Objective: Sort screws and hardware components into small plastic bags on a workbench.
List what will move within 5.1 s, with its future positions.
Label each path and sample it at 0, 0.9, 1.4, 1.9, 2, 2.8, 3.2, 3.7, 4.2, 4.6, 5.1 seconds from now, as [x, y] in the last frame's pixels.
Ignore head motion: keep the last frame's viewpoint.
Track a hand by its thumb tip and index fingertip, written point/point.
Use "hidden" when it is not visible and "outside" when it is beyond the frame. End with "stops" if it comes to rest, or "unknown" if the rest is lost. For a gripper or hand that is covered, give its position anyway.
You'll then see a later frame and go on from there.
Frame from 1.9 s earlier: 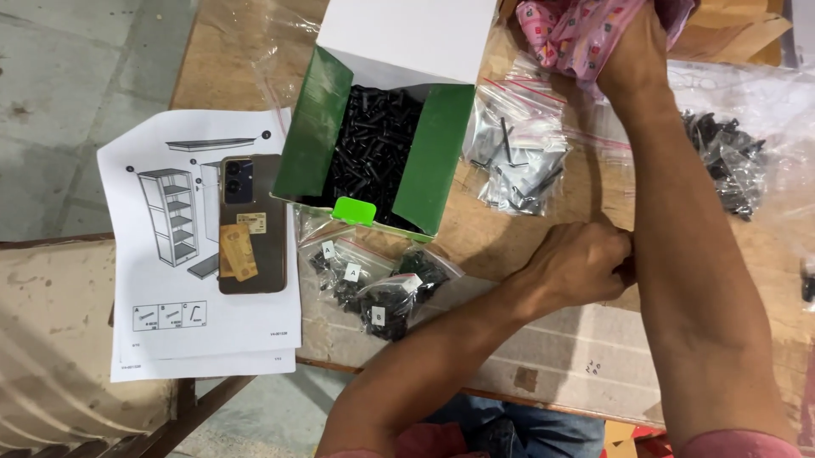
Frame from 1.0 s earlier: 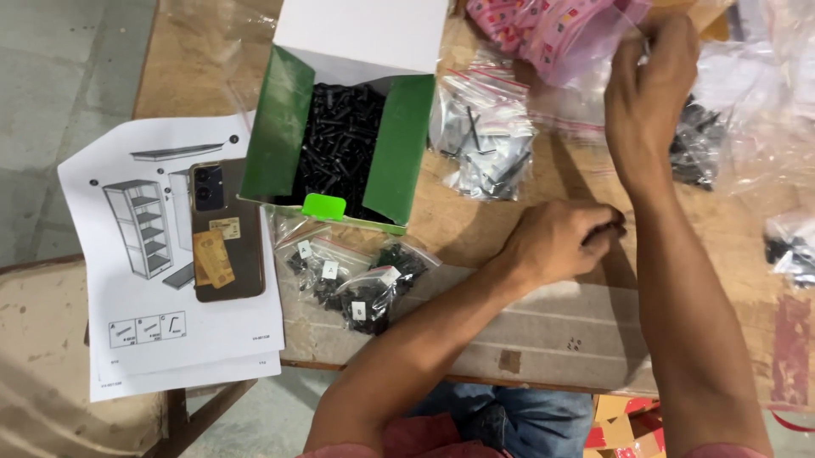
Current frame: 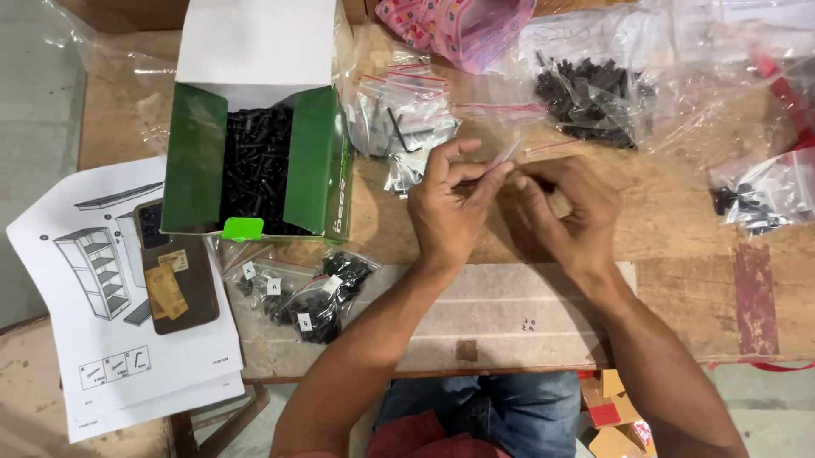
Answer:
small clear zip bag: [507, 155] [523, 162] [512, 167] [503, 161] [504, 161] [512, 166] [512, 179] [513, 202] [515, 199] [520, 203] [525, 209]
left hand: [504, 169]/[475, 141] [528, 191]/[483, 130] [506, 175]/[504, 161] [509, 174]/[499, 165] [507, 176]/[499, 170] [506, 175]/[491, 183] [512, 194]/[504, 188] [514, 215]/[517, 172] [519, 216]/[511, 176] [513, 218]/[513, 177] [536, 222]/[523, 184]
right hand: [529, 177]/[536, 162] [528, 179]/[528, 167] [511, 189]/[512, 177] [517, 176]/[518, 177] [516, 177]/[518, 177] [534, 169]/[530, 161] [524, 184]/[525, 169] [525, 195]/[523, 191] [682, 104]/[666, 69] [606, 77]/[590, 55] [723, 85]/[698, 39]

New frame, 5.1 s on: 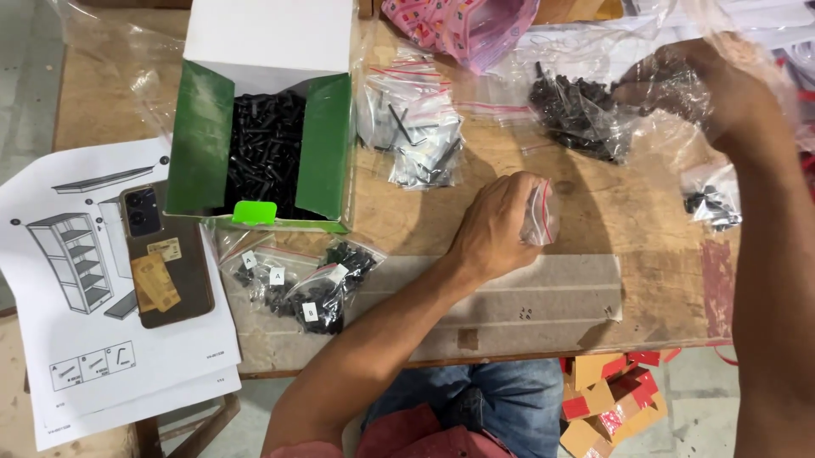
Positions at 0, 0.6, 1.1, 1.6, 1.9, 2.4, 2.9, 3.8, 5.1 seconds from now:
small clear zip bag: [539, 212] [539, 214] [541, 222] [542, 221] [541, 222] [539, 232] [544, 247] [543, 255] [558, 249]
few black screws: [627, 93] [735, 139] [581, 210] [555, 221] hidden hidden hidden hidden hidden
left hand: [547, 226]/[540, 188] [556, 229]/[545, 190] [560, 231]/[547, 202] [569, 233]/[550, 200] [574, 245]/[560, 199] [573, 258]/[569, 222] [583, 276]/[571, 230] [581, 279]/[588, 242] [584, 282]/[594, 229]
right hand: [705, 108]/[687, 65] [753, 143]/[739, 140] [606, 219]/[590, 202] [597, 234]/[563, 213] [587, 233]/[560, 206] [582, 241]/[559, 214] [611, 211]/[593, 189] [288, 165]/[247, 138] [349, 122]/[335, 106]

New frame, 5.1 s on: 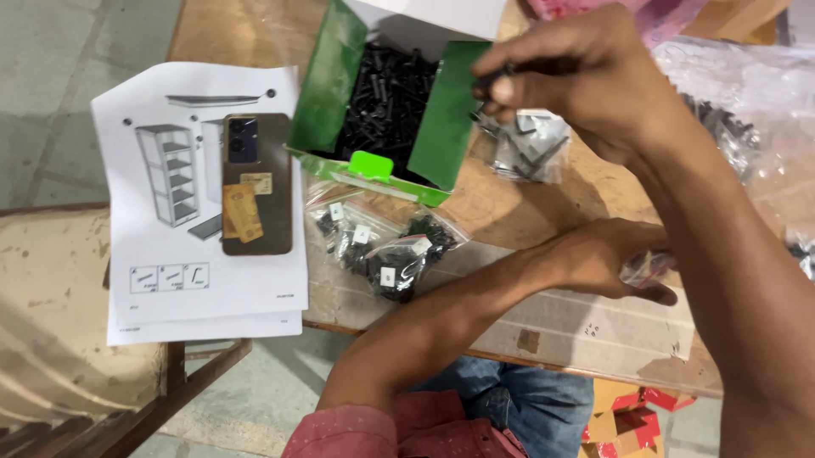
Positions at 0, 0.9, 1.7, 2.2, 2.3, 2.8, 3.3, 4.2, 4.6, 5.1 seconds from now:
small clear zip bag: [646, 267] [626, 235] [621, 239] [626, 246] [628, 242] [639, 201] [636, 213] [657, 221] [657, 229] [649, 224]
few black bolts: [492, 81] [672, 223] [657, 235] hidden hidden hidden hidden hidden hidden hidden
left hand: [670, 306]/[691, 255] [664, 254]/[646, 214] [640, 261]/[648, 212] [651, 260]/[673, 184] [659, 257]/[662, 167] [629, 231]/[632, 202] [647, 212]/[641, 199] [664, 225]/[668, 215] [664, 223]/[664, 214] [652, 213]/[650, 214]
right hand: [496, 87]/[486, 67] [672, 237]/[683, 212] [648, 251]/[654, 223] [660, 245]/[665, 207] [659, 246]/[658, 218] [686, 215]/[683, 206] [661, 224]/[663, 214] [666, 230]/[665, 223] stops

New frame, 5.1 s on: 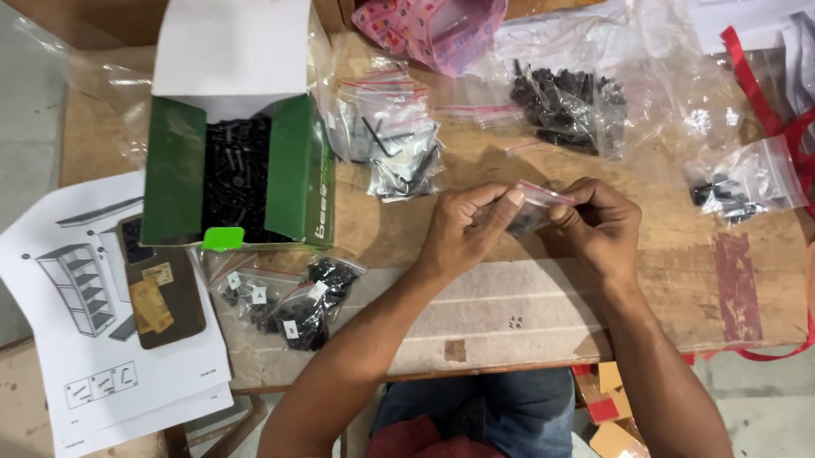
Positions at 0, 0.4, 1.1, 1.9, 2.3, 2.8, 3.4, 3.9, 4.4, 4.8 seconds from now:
small clear zip bag: [532, 207] [543, 207] [656, 205] hidden hidden hidden hidden hidden hidden hidden
few black bolts: hidden hidden hidden hidden hidden hidden hidden [232, 136] [491, 147] [535, 192]
left hand: [519, 200]/[528, 198] [522, 204]/[526, 195] [529, 220]/[536, 207] [532, 233]/[538, 216] [539, 219]/[538, 192] [531, 217]/[529, 194] [550, 225]/[547, 205] [561, 226]/[555, 210] [543, 243]/[543, 231] [548, 238]/[553, 234]
right hand: [549, 206]/[558, 206] [543, 213]/[545, 209] [703, 199]/[701, 207] [513, 227]/[506, 214] [257, 178]/[208, 148] [257, 171]/[250, 166] [272, 161]/[228, 149] [232, 145]/[214, 133] [502, 141]/[484, 133] [540, 161]/[533, 170]

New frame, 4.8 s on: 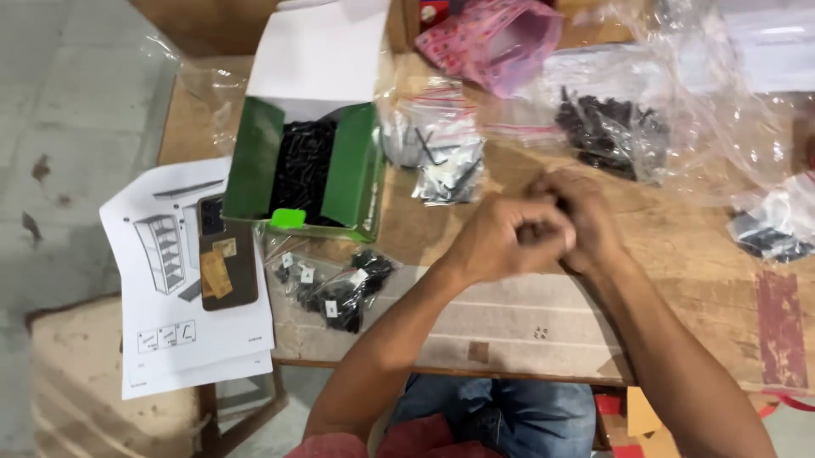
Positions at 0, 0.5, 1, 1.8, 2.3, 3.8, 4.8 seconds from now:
small clear zip bag: hidden hidden hidden [528, 162] [562, 171] [541, 210] [554, 218]
few black bolts: [558, 201] hidden hidden hidden hidden hidden [576, 191]
left hand: [568, 244]/[572, 240] [484, 57]/[488, 47] [533, 57]/[528, 51] [514, 153]/[481, 124] [567, 190]/[559, 163] [548, 223]/[553, 186] [583, 231]/[566, 198]
right hand: [564, 172]/[557, 180] [537, 177]/[524, 198] [537, 177]/[523, 198] [558, 167]/[554, 175] [572, 171]/[566, 183] [559, 201]/[550, 208] [591, 191]/[570, 173]

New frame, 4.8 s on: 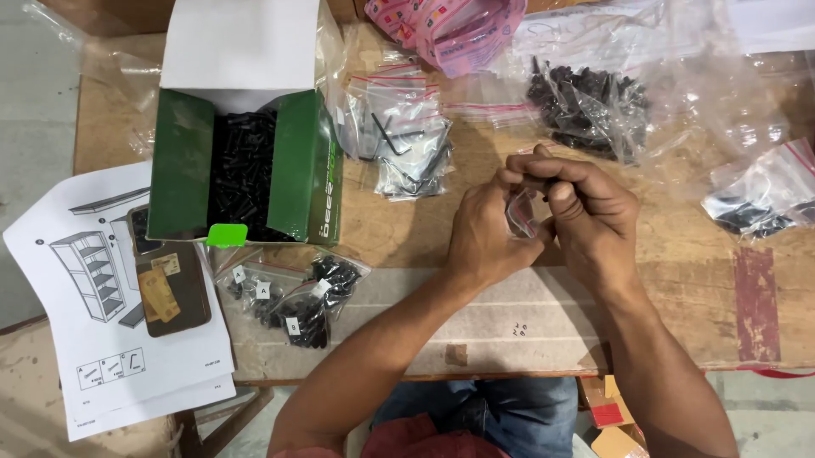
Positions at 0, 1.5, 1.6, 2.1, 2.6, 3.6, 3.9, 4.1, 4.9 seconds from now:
right hand: [557, 186]/[535, 166] [657, 115]/[647, 53] [625, 93]/[633, 63] [593, 95]/[596, 77] [686, 72]/[688, 61] [637, 144]/[626, 162] [652, 152]/[652, 141] [598, 213]/[593, 190] [549, 234]/[527, 200]

